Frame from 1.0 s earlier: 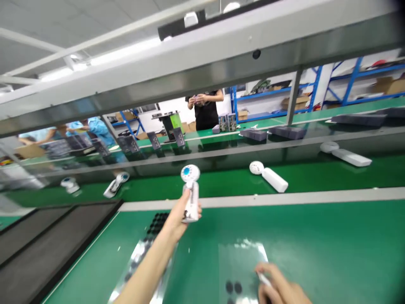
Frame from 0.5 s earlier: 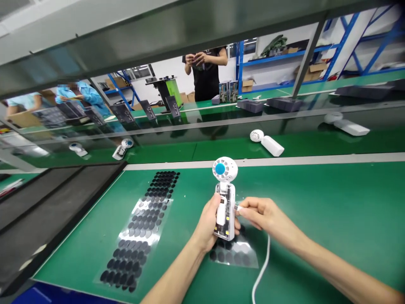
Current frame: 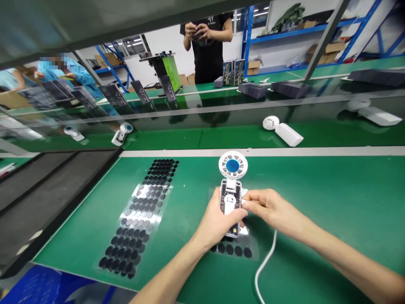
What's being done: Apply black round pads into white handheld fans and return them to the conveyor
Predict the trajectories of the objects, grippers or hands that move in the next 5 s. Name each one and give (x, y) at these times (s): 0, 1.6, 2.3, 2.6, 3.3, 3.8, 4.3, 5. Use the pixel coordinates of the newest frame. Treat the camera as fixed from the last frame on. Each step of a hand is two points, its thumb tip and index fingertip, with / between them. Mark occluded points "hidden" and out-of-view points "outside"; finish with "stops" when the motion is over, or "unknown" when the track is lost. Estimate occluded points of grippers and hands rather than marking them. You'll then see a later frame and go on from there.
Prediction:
white handheld fan: (232, 194) (229, 172) (233, 187) (235, 188) (235, 189) (232, 189) stops
white charging cable: (268, 255) (270, 279) (267, 236) (265, 234) (265, 233) (263, 231) (265, 229) (261, 237)
black round pad: hidden (240, 220) (233, 191) (233, 193) (234, 195) (232, 192) (233, 193) hidden
left hand: (246, 211)/(234, 197) (235, 179)/(228, 177) (239, 206)/(235, 186) (241, 208)/(236, 186) (240, 208)/(236, 187) (238, 204)/(235, 187) (239, 205)/(236, 185) (232, 192)/(232, 188)
right hand: (242, 203)/(246, 218) (246, 220)/(249, 226) (238, 186)/(242, 195) (239, 189)/(243, 199) (238, 190)/(243, 199) (235, 187)/(236, 194) (236, 188)/(241, 197) (247, 197)/(224, 194)

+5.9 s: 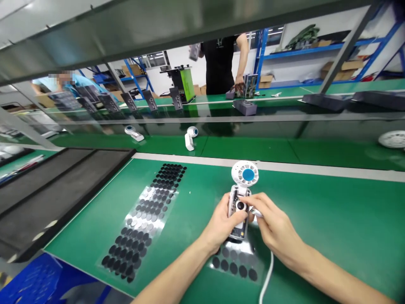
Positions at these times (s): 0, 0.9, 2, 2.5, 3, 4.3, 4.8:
white handheld fan: (240, 200) (242, 197) (241, 196) (258, 168) (222, 138) (254, 143) (254, 143)
white handheld fan: (190, 139) (190, 139) (190, 139) (190, 139) (190, 139) (241, 210) (217, 188)
white charging cable: (271, 266) (266, 256) (265, 251) (288, 225) (282, 198) (281, 290) (286, 299)
left hand: (248, 210)/(243, 197) (243, 205)/(242, 198) (242, 195)/(243, 196) (254, 169)/(256, 171) (222, 135)/(218, 135) (239, 199)/(243, 205) (214, 183)/(213, 183)
right hand: (259, 213)/(239, 200) (250, 201)/(242, 188) (247, 192)/(239, 187) (273, 186)/(264, 179) (282, 195)/(273, 203) (248, 217)/(251, 234) (261, 241)/(264, 250)

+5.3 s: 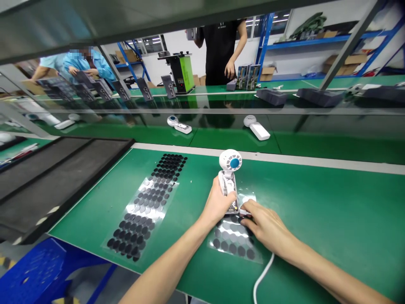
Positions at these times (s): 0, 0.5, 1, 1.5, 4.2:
white handheld fan: (228, 182) (227, 179) (244, 192) (243, 190) (240, 132)
white charging cable: (269, 265) (263, 273) (268, 243) (269, 238) (277, 189)
black round pad: hidden (243, 221) (242, 195) (243, 194) hidden
left hand: (233, 193)/(228, 178) (231, 188)/(226, 176) (245, 205)/(244, 188) (248, 207)/(245, 189) (238, 130)/(238, 133)
right hand: (245, 218)/(243, 219) (245, 221)/(246, 227) (248, 189)/(250, 197) (250, 191)/(252, 201) (278, 186)/(268, 195)

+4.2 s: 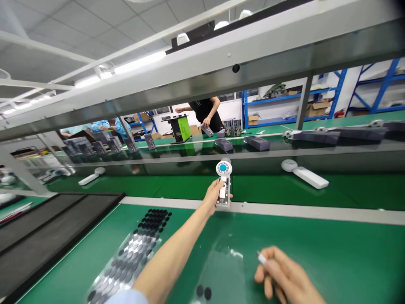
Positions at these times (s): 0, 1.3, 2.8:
white handheld fan: hidden (171, 229) (212, 262)
white charging cable: (263, 259) outside outside
left hand: (223, 181)/(225, 182) (191, 236)/(182, 224) (225, 279)/(221, 246)
right hand: (260, 256)/(256, 268) (240, 269)/(246, 288) (223, 250)/(227, 258)

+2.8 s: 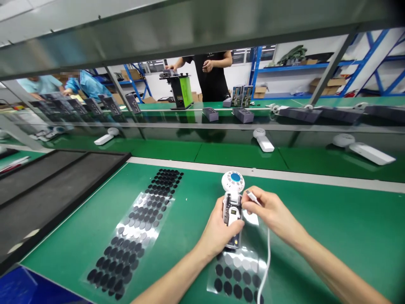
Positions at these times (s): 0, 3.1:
white handheld fan: (233, 209) (230, 145)
white charging cable: (268, 258) (268, 267)
left hand: (240, 222)/(234, 200) (235, 200)/(233, 186)
right hand: (243, 201)/(247, 207) (252, 227)/(247, 239)

